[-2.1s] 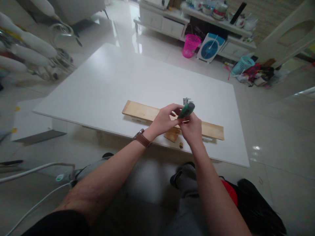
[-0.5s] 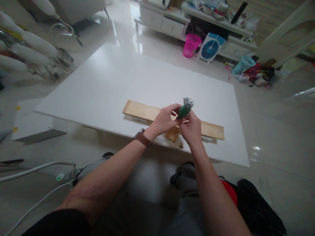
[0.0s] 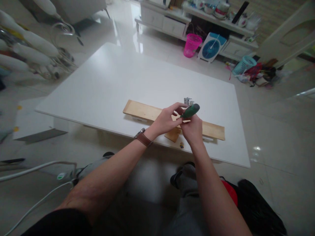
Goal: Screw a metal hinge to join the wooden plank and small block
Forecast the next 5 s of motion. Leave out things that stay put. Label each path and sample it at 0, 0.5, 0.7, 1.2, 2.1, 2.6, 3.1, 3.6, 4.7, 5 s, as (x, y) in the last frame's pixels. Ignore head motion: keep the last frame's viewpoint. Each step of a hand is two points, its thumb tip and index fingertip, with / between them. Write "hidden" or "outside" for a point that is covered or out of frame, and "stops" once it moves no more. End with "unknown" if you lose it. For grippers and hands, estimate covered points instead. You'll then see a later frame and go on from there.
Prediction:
green-handled screwdriver: (188, 114) (186, 111) (187, 113) (186, 114) (189, 113) (184, 116) (170, 123) (170, 123) (188, 118) (191, 118)
small dark screw: hidden hidden hidden hidden hidden (152, 131) (152, 131) (154, 131) (162, 128) hidden
left hand: (183, 119)/(189, 110) (181, 117)/(188, 110) (181, 118)/(187, 112) (186, 119)/(188, 111) (176, 111)/(180, 104) (162, 105)/(166, 99) (148, 97)/(148, 89) (150, 98)/(150, 91) (157, 125)/(162, 124) (162, 131)/(164, 129)
right hand: (180, 120)/(178, 113) (180, 119)/(178, 111) (180, 119)/(179, 112) (180, 120)/(178, 112) (178, 114)/(182, 110) (175, 116)/(178, 113) (164, 123)/(168, 122) (164, 123)/(168, 123) (182, 115)/(186, 116) (184, 115)/(189, 115)

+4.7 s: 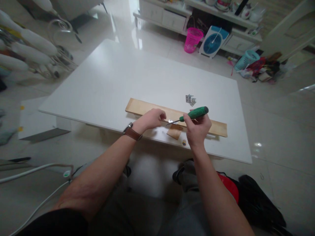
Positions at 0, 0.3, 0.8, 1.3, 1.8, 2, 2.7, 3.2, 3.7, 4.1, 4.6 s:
green-handled screwdriver: (190, 115) (194, 115) (194, 115) (194, 115) (194, 114) (192, 114) (194, 109) (201, 108) (193, 107) (190, 106) (184, 105)
small dark screw: (165, 125) hidden hidden hidden hidden hidden (168, 122) (172, 119) (170, 121) (170, 121) hidden
left hand: (159, 123)/(164, 121) (164, 128)/(166, 126) (164, 126)/(166, 129) (163, 126)/(165, 129) (163, 125)/(165, 129) (163, 125)/(165, 129) (165, 124)/(166, 125) (162, 122)/(166, 120) (164, 120)/(167, 119) (165, 119)/(168, 118) (169, 114)/(175, 112)
right hand: (184, 113)/(189, 113) (187, 112)/(192, 112) (187, 112)/(192, 112) (188, 112)/(193, 111) (187, 112)/(192, 111) (185, 111)/(192, 111) (185, 106)/(196, 102) (191, 105)/(206, 99) (184, 106)/(196, 98) (181, 107)/(193, 94) (176, 108)/(189, 98)

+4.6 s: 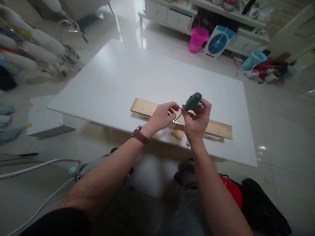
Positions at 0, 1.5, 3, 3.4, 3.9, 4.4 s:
left hand: (173, 114)/(180, 112) (172, 110)/(176, 109) (172, 114)/(177, 113) (174, 112)/(177, 112) (178, 105)/(182, 104) (187, 108)/(188, 99)

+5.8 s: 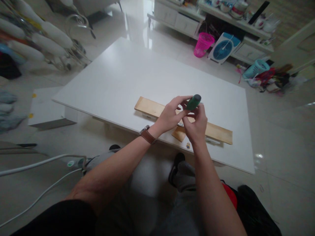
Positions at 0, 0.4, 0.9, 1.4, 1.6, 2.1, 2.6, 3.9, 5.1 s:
left hand: (187, 111)/(194, 100) (189, 115)/(196, 106) (187, 113)/(194, 102) (186, 111)/(193, 102) (187, 112)/(195, 103) (191, 115)/(194, 107) (188, 114)/(195, 104) (190, 114)/(192, 106) (188, 115)/(193, 106)
right hand: (183, 114)/(188, 104) (182, 112)/(187, 106) (184, 113)/(189, 105) (183, 114)/(187, 104) (181, 115)/(184, 105) (183, 115)/(182, 107) (183, 116)/(182, 107) (182, 118)/(182, 111) (182, 117)/(181, 110)

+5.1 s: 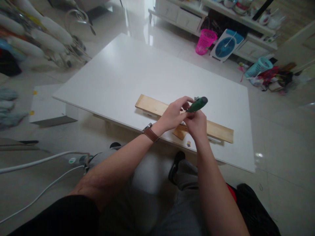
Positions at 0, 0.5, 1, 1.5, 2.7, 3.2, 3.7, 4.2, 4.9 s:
right hand: (183, 115)/(182, 108) (185, 116)/(182, 107) (189, 109)/(194, 100) (183, 106)/(194, 107) (193, 106)/(196, 95) (189, 107)/(198, 96) (191, 107)/(200, 93) (193, 107)/(199, 93) (189, 107)/(199, 96)

